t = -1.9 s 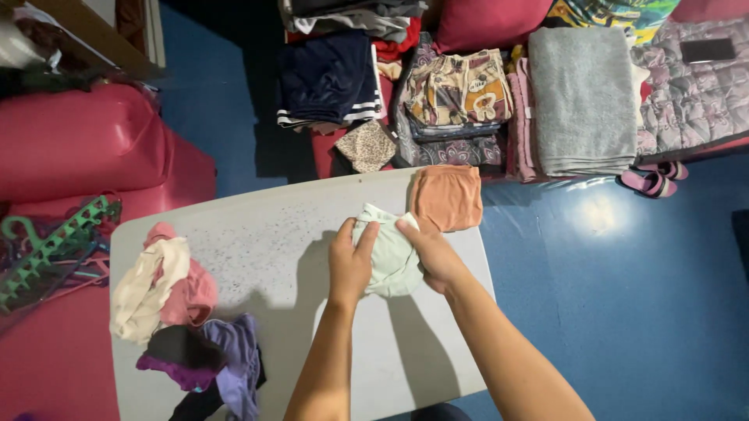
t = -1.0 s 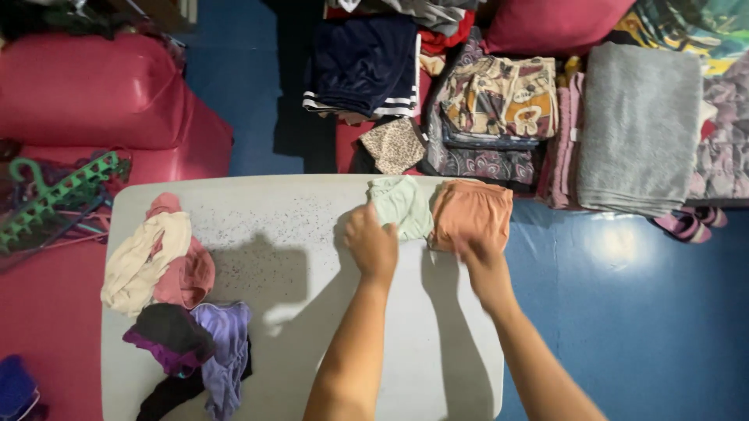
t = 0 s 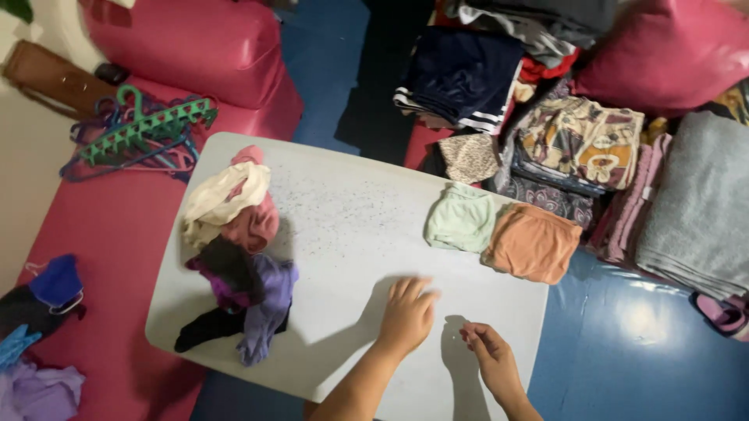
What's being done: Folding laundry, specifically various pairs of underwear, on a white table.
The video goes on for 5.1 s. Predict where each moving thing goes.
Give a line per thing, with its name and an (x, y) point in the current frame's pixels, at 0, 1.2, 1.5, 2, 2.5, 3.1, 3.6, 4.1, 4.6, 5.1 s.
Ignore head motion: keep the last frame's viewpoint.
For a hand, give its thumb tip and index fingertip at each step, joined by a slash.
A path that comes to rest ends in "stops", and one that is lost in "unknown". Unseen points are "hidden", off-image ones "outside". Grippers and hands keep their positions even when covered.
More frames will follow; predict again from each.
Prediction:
lavender underwear: (268, 304) (268, 304) (276, 303) (227, 373) (282, 413) (375, 379) outside outside (446, 402) (409, 335)
dark gray and magenta garment: (227, 274) (235, 269) (199, 295) (204, 303) (167, 335) stops
left hand: (430, 305)/(436, 294) (287, 283)/(279, 271) (235, 310)/(229, 300) (277, 322)/(273, 313) (282, 322)/(279, 307) (331, 302)/(343, 280) (347, 332)/(366, 330) (384, 398)/(408, 371) (362, 302)/(369, 301) (324, 391)/(308, 357)
right hand: (472, 333)/(464, 327) (325, 304)/(321, 298) (326, 302)/(322, 298) (363, 342)/(348, 342) (405, 334)/(389, 305) (454, 329)/(462, 342) (444, 351)/(452, 344) (408, 395)/(401, 360) (564, 376)/(476, 344) (470, 286)/(484, 272)

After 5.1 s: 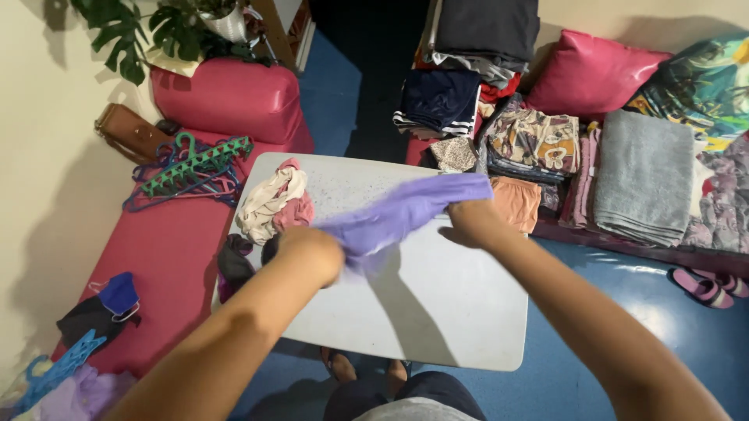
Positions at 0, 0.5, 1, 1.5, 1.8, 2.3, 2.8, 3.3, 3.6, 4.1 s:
lavender underwear: (396, 218) (357, 224) (395, 238) (368, 167) (359, 117) (408, 152) (404, 167) (385, 187) (372, 140) (349, 167)
left hand: (347, 276)/(333, 266) (296, 270)/(280, 227) (377, 204)/(374, 165) (308, 161)/(304, 161) (251, 165)/(251, 147) (349, 226)/(357, 212) (383, 147)/(375, 96) (382, 158)/(393, 119) (273, 122)/(269, 110) (304, 216)/(282, 176)
right hand: (440, 226)/(450, 219) (427, 244)/(424, 216) (382, 198)/(382, 200) (449, 122)/(455, 123) (469, 128)/(465, 90) (462, 79)/(459, 59) (380, 134)/(390, 136) (397, 132)/(410, 143) (455, 106)/(478, 104) (440, 183)/(441, 149)

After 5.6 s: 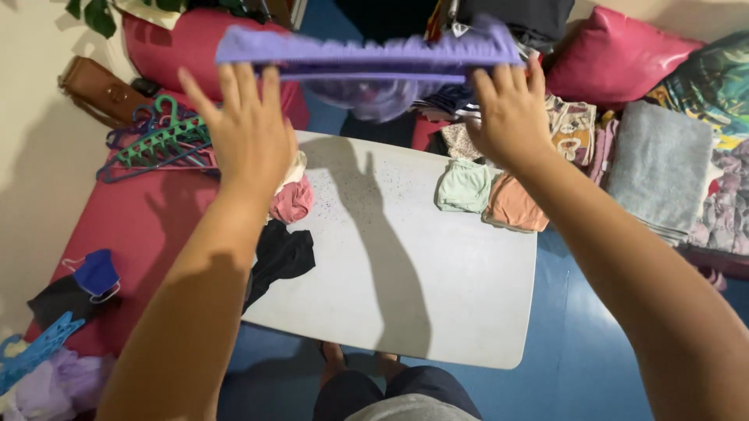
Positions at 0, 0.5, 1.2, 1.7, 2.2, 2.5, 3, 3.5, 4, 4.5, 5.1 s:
lavender underwear: (372, 70) (386, 113) (387, 182) (386, 215) (410, 129) (405, 185) (402, 268) (390, 238) (389, 241) (386, 253) (391, 246)
left hand: (287, 120)/(264, 70) (344, 155)/(307, 101) (356, 192)/(327, 151) (338, 196)/(333, 189) (317, 116)/(318, 110) (314, 164)/(321, 158) (325, 250)/(333, 235) (365, 277)/(362, 259) (376, 284)/(382, 272) (373, 299)/(372, 291) (383, 248)/(379, 234)
right hand: (466, 129)/(470, 83) (450, 152)/(469, 111) (444, 205)/(463, 159) (465, 205)/(470, 194) (507, 160)/(514, 158) (504, 194)/(510, 179) (500, 250)/(496, 248) (416, 274)/(415, 263) (408, 286)/(402, 270) (401, 311)/(393, 289) (419, 235)/(425, 229)

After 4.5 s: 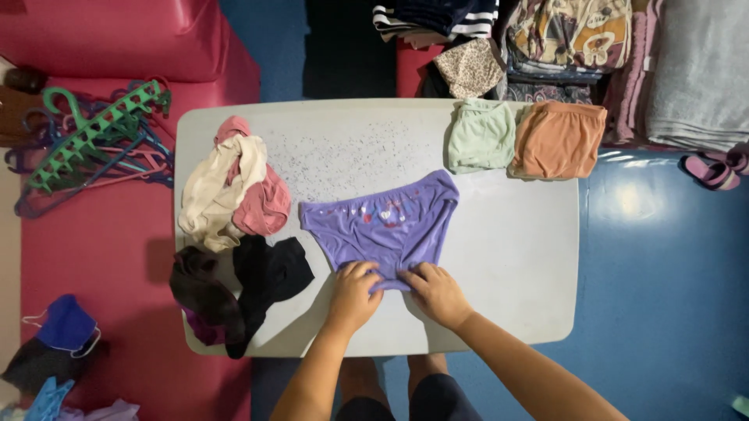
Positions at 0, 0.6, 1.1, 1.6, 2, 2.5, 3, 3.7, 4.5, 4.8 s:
lavender underwear: (384, 232) (387, 221) (390, 217) (388, 217) (385, 219) (379, 225) (392, 221) (393, 217) (404, 226) (432, 196)
left hand: (379, 290)/(377, 281) (379, 227)/(370, 211) (402, 252)/(396, 217) (328, 218)/(305, 203) (323, 222)/(303, 220) (351, 214)/(349, 218) (397, 224)/(390, 219) (380, 237)/(384, 231) (393, 216)/(373, 206) (423, 187)/(418, 173)
right hand: (414, 295)/(401, 273) (420, 203)/(425, 193) (444, 219)/(448, 204) (464, 191)/(472, 192) (447, 193)/(458, 196) (403, 218)/(410, 218) (437, 225)/(429, 220) (416, 226)/(423, 229) (430, 224)/(430, 223) (475, 242)/(475, 238)

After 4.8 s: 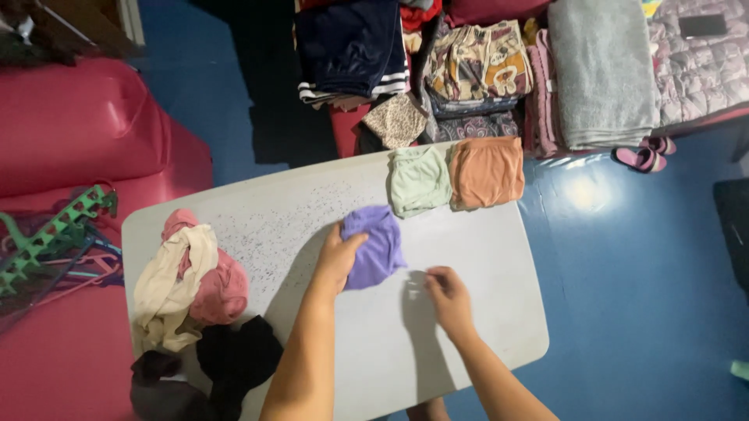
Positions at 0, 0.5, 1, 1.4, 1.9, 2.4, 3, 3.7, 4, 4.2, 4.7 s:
lavender underwear: (372, 246) (431, 174) (419, 167) (450, 192) stops
pink underwear: (219, 290) (219, 290) (219, 290) (219, 290) (219, 290) (219, 290) (234, 308) outside outside outside outside
left hand: (366, 236)/(360, 222) (417, 166)/(400, 143) (435, 180)/(431, 168) (341, 309)/(343, 298) (288, 382)/(287, 365) (322, 318)/(302, 282) (308, 287)/(296, 269) (263, 369)/(271, 349) (222, 325)/(223, 307) (183, 309)/(256, 319) (236, 327)/(301, 285)
right hand: (429, 278)/(428, 273) (489, 282)/(483, 280) (501, 277)/(494, 276) (458, 285)/(453, 283) (400, 324)/(395, 321) unknown

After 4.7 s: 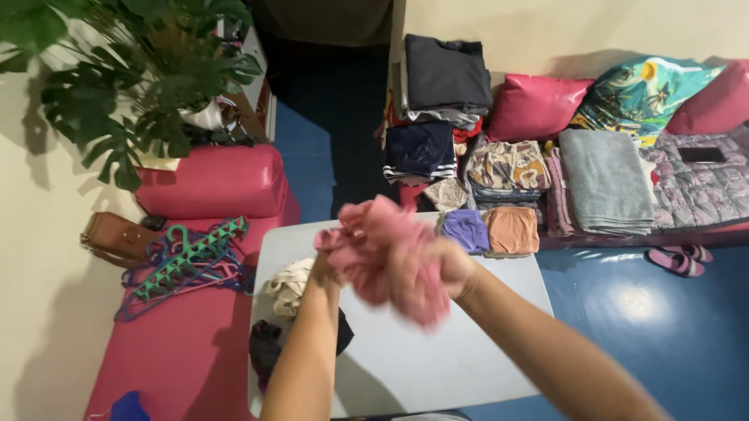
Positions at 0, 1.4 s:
pink underwear: (386, 257) (364, 130)
left hand: (374, 202)/(390, 206) (337, 220)/(305, 215)
right hand: (405, 270)/(392, 282) (448, 209)/(452, 195)

